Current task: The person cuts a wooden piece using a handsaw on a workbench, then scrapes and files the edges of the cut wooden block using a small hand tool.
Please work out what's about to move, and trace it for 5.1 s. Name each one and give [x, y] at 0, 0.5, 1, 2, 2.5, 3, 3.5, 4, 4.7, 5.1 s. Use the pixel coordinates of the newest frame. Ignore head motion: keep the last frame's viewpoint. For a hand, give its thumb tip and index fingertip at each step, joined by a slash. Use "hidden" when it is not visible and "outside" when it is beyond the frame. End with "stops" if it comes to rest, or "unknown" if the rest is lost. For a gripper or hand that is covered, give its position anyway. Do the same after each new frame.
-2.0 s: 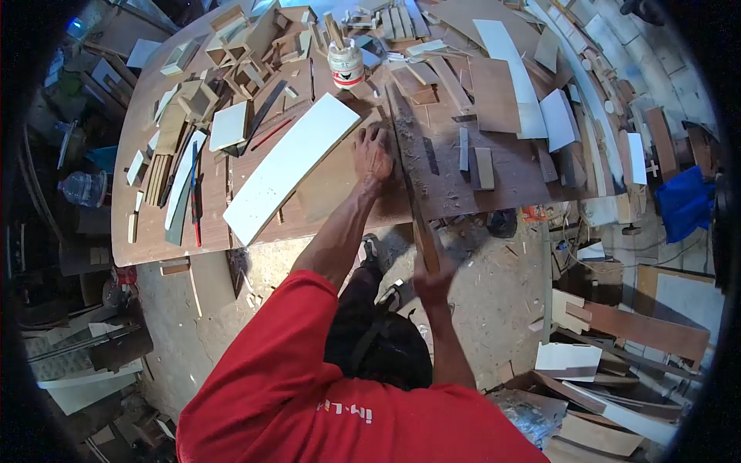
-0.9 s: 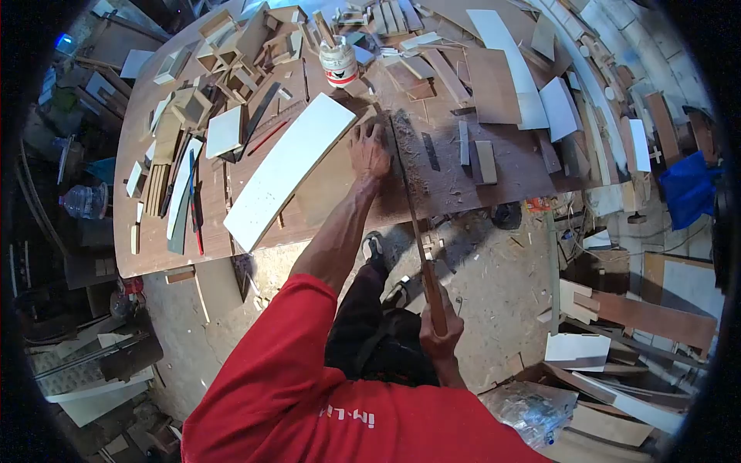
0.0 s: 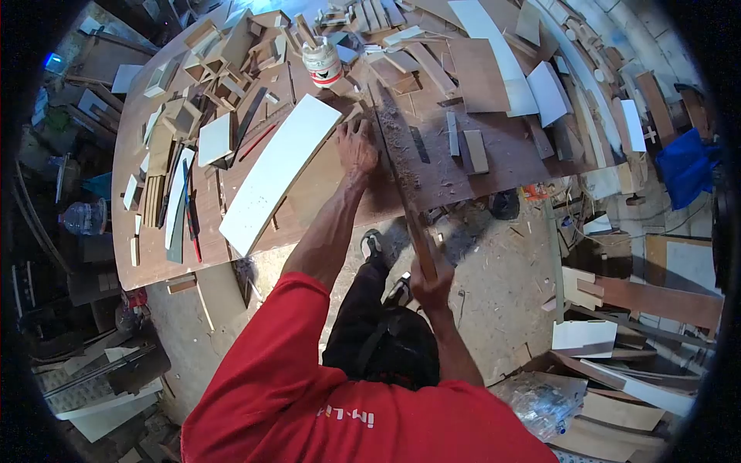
handsaw with wooden handle: [408, 206] [400, 183] [406, 200] [403, 186] [416, 230] [412, 229] [406, 218] [406, 203] [408, 190] [422, 236]
right hand: [419, 265]/[425, 246] [414, 251]/[420, 230] [418, 260]/[423, 242] [412, 241]/[417, 225] [420, 283]/[432, 253] [419, 283]/[431, 252] [416, 274]/[421, 253] [415, 262]/[421, 243] [417, 244]/[421, 236] [434, 281]/[441, 259]

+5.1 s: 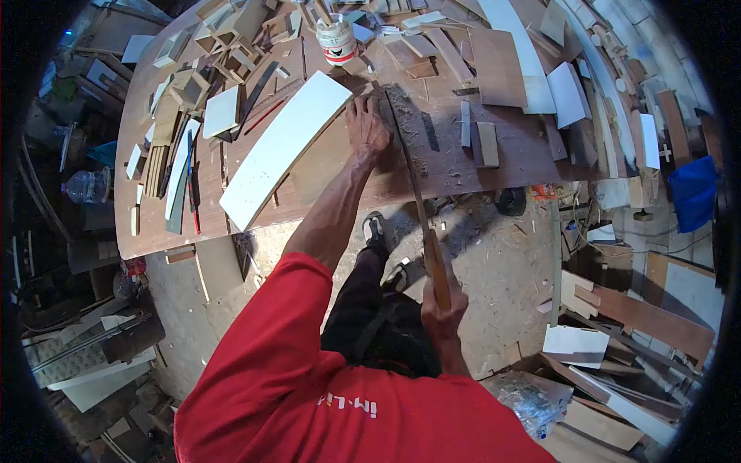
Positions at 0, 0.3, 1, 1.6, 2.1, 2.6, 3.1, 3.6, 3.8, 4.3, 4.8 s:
handsaw with wooden handle: [424, 226] [414, 172] [423, 217] [423, 221] [412, 164] [409, 162] [417, 190] [417, 184] [427, 219] [421, 210] [421, 233]
square wood block with white face: [379, 106] [379, 107] [379, 104] [380, 105] [366, 110] [376, 114] [377, 117] [380, 119] [381, 116] [385, 120] [389, 124]
left hand: [377, 120]/[372, 98] [377, 123]/[372, 98] [379, 121]/[373, 101] [377, 119]/[372, 99] [352, 116]/[349, 94] [381, 129]/[376, 99] [383, 136]/[376, 101] [384, 133]/[379, 100] [381, 127]/[380, 98] [388, 132]/[385, 106] [389, 134]/[387, 107]
right hand: [431, 274]/[441, 252] [421, 230]/[428, 206] [431, 271]/[439, 248] [431, 266]/[438, 246] [417, 221]/[421, 222] [416, 220]/[421, 202] [423, 242]/[430, 228] [428, 243]/[434, 217] [436, 276]/[444, 249] [423, 261]/[432, 240] [421, 280]/[434, 254]

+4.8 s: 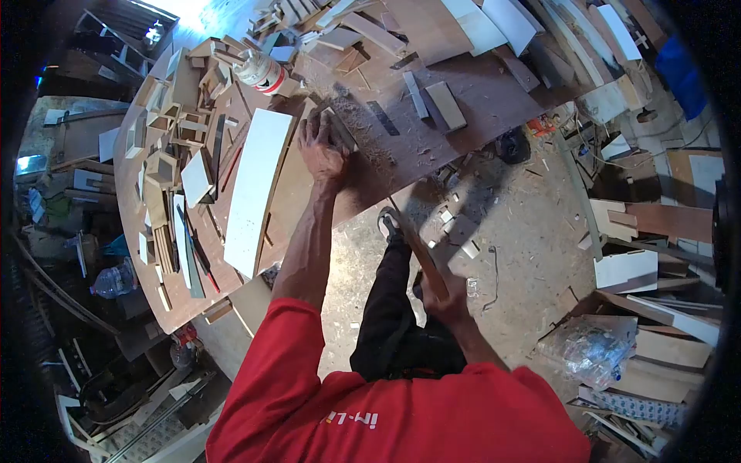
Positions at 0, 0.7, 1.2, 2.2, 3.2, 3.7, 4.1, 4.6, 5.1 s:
handsaw with wooden handle: [405, 226] [373, 167] [361, 158] [365, 163] [372, 177] [383, 189] [370, 165] [379, 191] [399, 217]
right hand: [423, 273]/[424, 244] [401, 230]/[401, 204] [389, 212]/[390, 197] [394, 223]/[393, 209] [401, 232]/[403, 225] [409, 246]/[411, 237] [399, 224]/[399, 213] [403, 240]/[401, 219] [419, 262]/[419, 243]

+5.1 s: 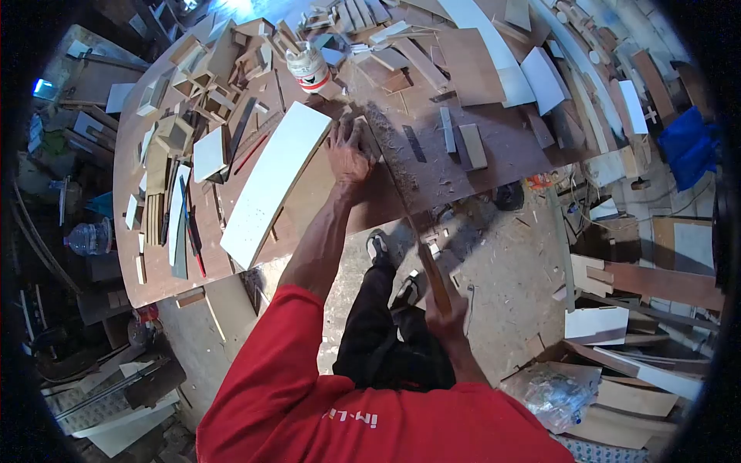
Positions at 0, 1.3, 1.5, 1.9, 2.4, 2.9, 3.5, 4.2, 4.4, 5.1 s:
handsaw with wooden handle: [418, 237] [408, 177] [432, 236] [423, 210] [441, 243] [469, 176] [438, 96] stops
square wood block with white face: [361, 138] [370, 144] [372, 144] [371, 143] [372, 143] [368, 149] [332, 123] [316, 137] [321, 144] [344, 157]
left hand: [369, 146]/[360, 120] [378, 156]/[369, 128] [378, 156]/[369, 126] [378, 155]/[369, 128] [379, 154]/[366, 125] [380, 174]/[368, 125] [321, 136]/[334, 106] [309, 150]/[313, 137] [307, 159]/[316, 141] [329, 167]/[342, 151]
right hand: [428, 281]/[432, 264] [435, 238]/[434, 219] [448, 281]/[451, 261] [443, 261]/[444, 241] [453, 286]/[458, 268] [468, 228]/[476, 210] [439, 162]/[449, 129] [403, 160]/[411, 137] stops

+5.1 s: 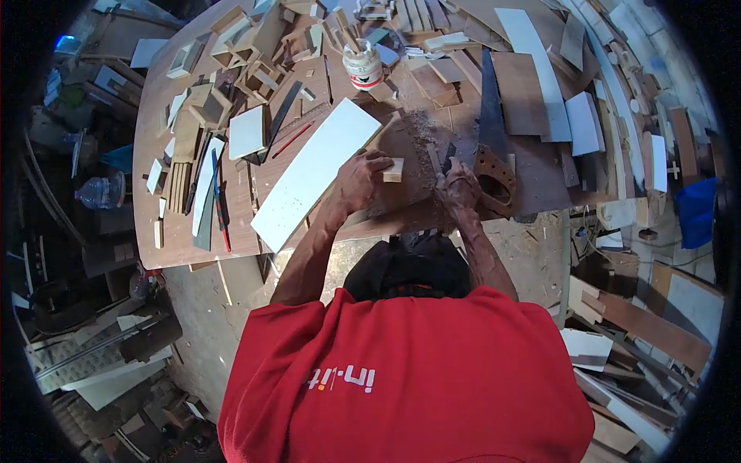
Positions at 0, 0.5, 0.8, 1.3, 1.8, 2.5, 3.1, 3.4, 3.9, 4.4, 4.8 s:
handsaw with wooden handle: [492, 141] [492, 141] [492, 141] [492, 141] [492, 141] [492, 141] [470, 133] stops
square wood block with white face: [393, 170] [382, 164] [382, 165] [393, 166] [368, 160] [397, 166] [385, 170] [372, 170] [349, 182] [379, 191] [412, 214]
sanding block: [506, 175] [506, 175] [506, 175] [506, 175] [506, 175] [506, 175] [506, 175] [517, 164] [513, 157] [471, 182] [442, 228]
left hand: [377, 177]/[391, 164] [377, 180]/[378, 161] [382, 182]/[377, 168] [396, 166]/[385, 156] [364, 160]/[348, 152] [390, 153]/[381, 151] [374, 156]/[373, 155] [361, 155]/[361, 155] [332, 166]/[338, 156] [367, 172]/[369, 157] [415, 193]/[394, 180]
right hand: [440, 175]/[452, 160] [440, 171]/[449, 162] [442, 171]/[450, 160] [422, 162]/[421, 149] [480, 107]/[484, 94] [507, 190]/[519, 189] [479, 183]/[492, 184] [498, 181]/[517, 174] [508, 169]/[518, 147] [486, 184]/[474, 172] [449, 218]/[455, 207]

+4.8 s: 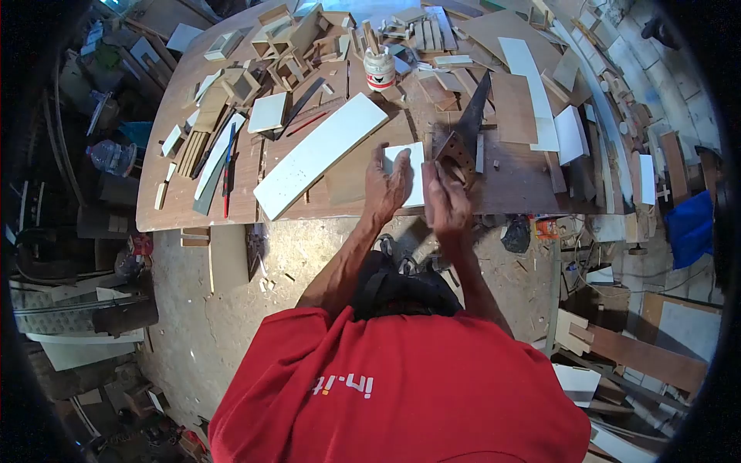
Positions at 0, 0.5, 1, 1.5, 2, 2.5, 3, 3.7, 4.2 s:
square wood block with white face: [405, 175] [419, 163] [415, 161] [438, 173] [419, 181] [412, 180] [408, 185] [385, 166] [384, 158]
sanding block: [432, 192] [451, 190] [473, 161] [464, 128] [453, 161] [446, 158] [452, 164] [504, 173] [521, 148]
left hand: [410, 153]/[393, 146] [426, 143]/[408, 134] [410, 152]/[397, 140] [422, 151]/[434, 156] [392, 150]/[442, 167] [393, 165]/[416, 163] [403, 188]/[402, 174] [374, 159]/[371, 148] [372, 159]/[374, 147]
right hand: [438, 179]/[443, 164] [458, 167]/[454, 157] [482, 150]/[470, 149] [458, 128]/[458, 117] [454, 146]/[447, 138] [446, 152]/[452, 143] [453, 157]/[446, 148] [498, 172]/[502, 161] [459, 188]/[461, 174]

